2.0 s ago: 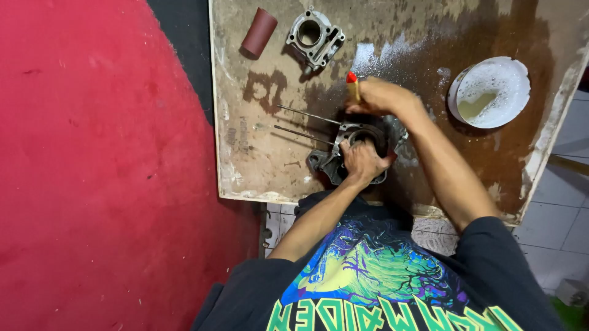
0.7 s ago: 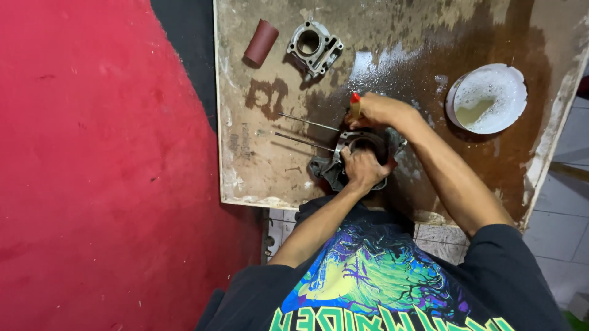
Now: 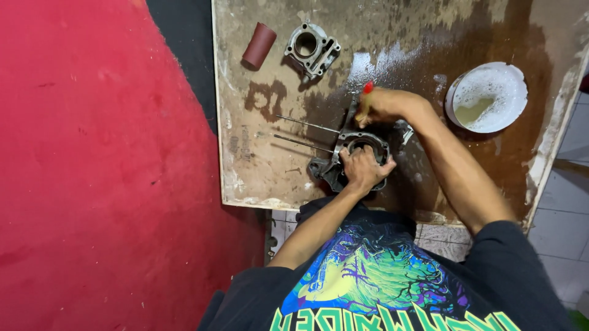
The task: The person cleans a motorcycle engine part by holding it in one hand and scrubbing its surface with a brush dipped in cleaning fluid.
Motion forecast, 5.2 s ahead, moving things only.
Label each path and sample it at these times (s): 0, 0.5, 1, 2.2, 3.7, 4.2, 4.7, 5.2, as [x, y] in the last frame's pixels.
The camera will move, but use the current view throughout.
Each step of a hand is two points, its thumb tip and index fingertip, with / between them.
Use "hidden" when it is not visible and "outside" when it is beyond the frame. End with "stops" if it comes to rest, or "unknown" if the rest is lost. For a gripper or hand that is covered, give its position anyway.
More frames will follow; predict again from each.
yellow paintbrush with red tip: [364, 109] [374, 99] [376, 86] [373, 95] [392, 97] [412, 92] [405, 93] [388, 102]
right hand: [368, 118]/[363, 110] [368, 115]/[364, 111] [375, 88]/[373, 93] [358, 105]/[364, 101] [374, 111]/[377, 116] [392, 104]/[392, 109] [388, 98]/[389, 104] [375, 115]/[375, 120]

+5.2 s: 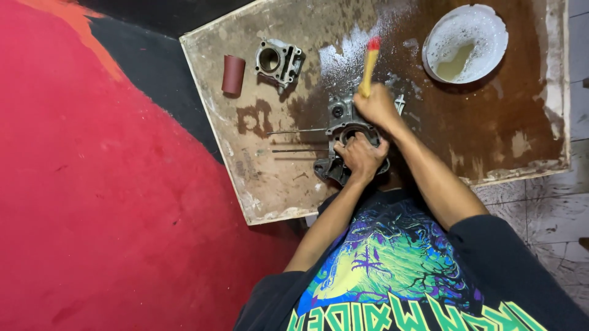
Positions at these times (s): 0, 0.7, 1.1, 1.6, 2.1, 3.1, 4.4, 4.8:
yellow paintbrush with red tip: [367, 81] [366, 99] [353, 104] [337, 112] [340, 102] [396, 111] [377, 109] [385, 121]
grey metal crankcase with long studs: [355, 138] [354, 136] [354, 137] [351, 135] [351, 136] [349, 128] stops
left hand: [384, 138]/[363, 141] [381, 133]/[362, 139] [384, 135]/[372, 143] [380, 123]/[364, 124] [383, 128]/[366, 132] [360, 110]/[356, 131] [359, 111]/[354, 127] [358, 112]/[349, 127]
right hand: [359, 97]/[361, 102] [362, 111]/[359, 104] [352, 117]/[348, 107] [342, 122]/[331, 113] [343, 114]/[345, 109] [378, 124]/[378, 118] [370, 121]/[376, 121] [370, 129]/[373, 124]

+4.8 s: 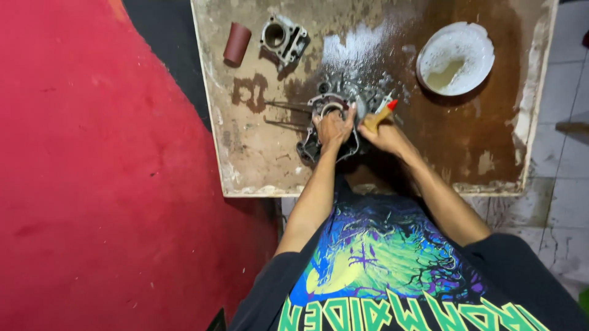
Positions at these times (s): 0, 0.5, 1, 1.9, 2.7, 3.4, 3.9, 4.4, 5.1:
yellow paintbrush with red tip: [377, 119] [385, 121] [390, 114] [412, 103] [394, 123] [397, 122] [396, 124] [389, 121] [396, 118]
right hand: [363, 123]/[366, 119] [366, 120]/[366, 117] [374, 110]/[375, 108] [404, 101]/[401, 100] [376, 125]/[378, 126] [379, 119]/[381, 122] [378, 135]/[378, 134] [373, 128]/[374, 128] [376, 124]/[376, 126]

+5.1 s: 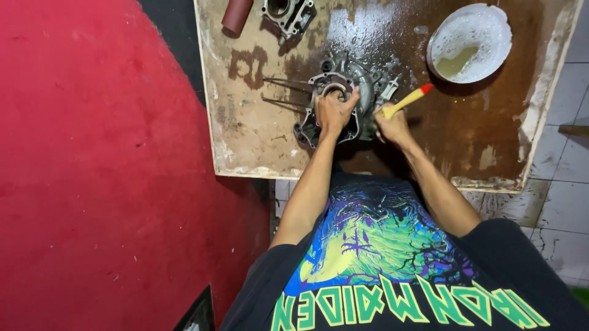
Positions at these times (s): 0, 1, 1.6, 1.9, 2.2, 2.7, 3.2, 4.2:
yellow paintbrush with red tip: [396, 108] [484, 38] [451, 57] [474, 37] [475, 57] [509, 65] [483, 69] [397, 100]
right hand: [375, 112]/[375, 114] [477, 39]/[477, 29] [442, 61]/[443, 56] [471, 40]/[468, 32] [468, 57]/[476, 58] [512, 50]/[505, 47] [472, 59]/[473, 52] [377, 99]/[376, 98]

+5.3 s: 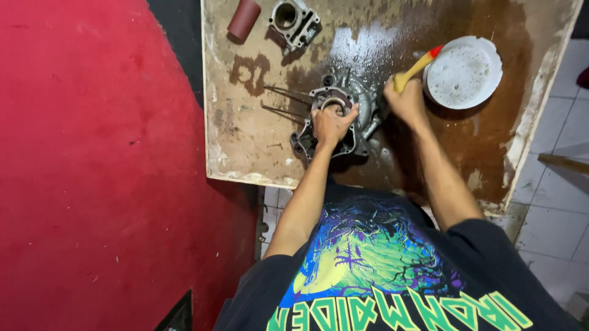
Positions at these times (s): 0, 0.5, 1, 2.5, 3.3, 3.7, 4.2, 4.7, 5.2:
yellow paintbrush with red tip: [406, 75] [408, 79] [401, 68] [376, 60] [370, 51] [375, 47] [366, 54] [359, 55] [362, 62]
right hand: [385, 83]/[385, 85] [387, 84]/[387, 89] [382, 76]/[384, 84] [368, 78]/[367, 77] [355, 58]/[357, 54] [359, 55]/[360, 55] [355, 60]/[356, 61] [347, 66]/[349, 66] [350, 72]/[353, 75]

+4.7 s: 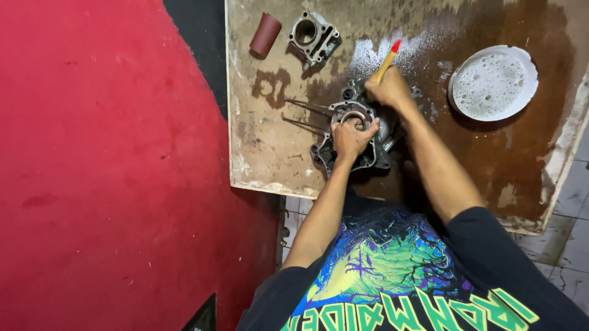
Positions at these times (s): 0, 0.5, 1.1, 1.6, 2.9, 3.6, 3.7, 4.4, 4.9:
yellow paintbrush with red tip: [382, 70] [385, 77] [394, 73] [394, 78] [405, 157] [411, 148] [415, 138] [429, 141] [417, 145]
left hand: [380, 122]/[362, 127] [381, 123]/[363, 128] [381, 123]/[360, 124] [381, 124]/[361, 126] [379, 123]/[360, 127] [362, 117]/[363, 125] stops
right hand: [370, 81]/[372, 81] [373, 86]/[376, 89] [384, 83]/[388, 85] [391, 89]/[397, 90] [393, 142]/[391, 140] [398, 147]/[394, 148] [399, 140]/[397, 140] [419, 134]/[416, 140] [401, 146]/[399, 151]

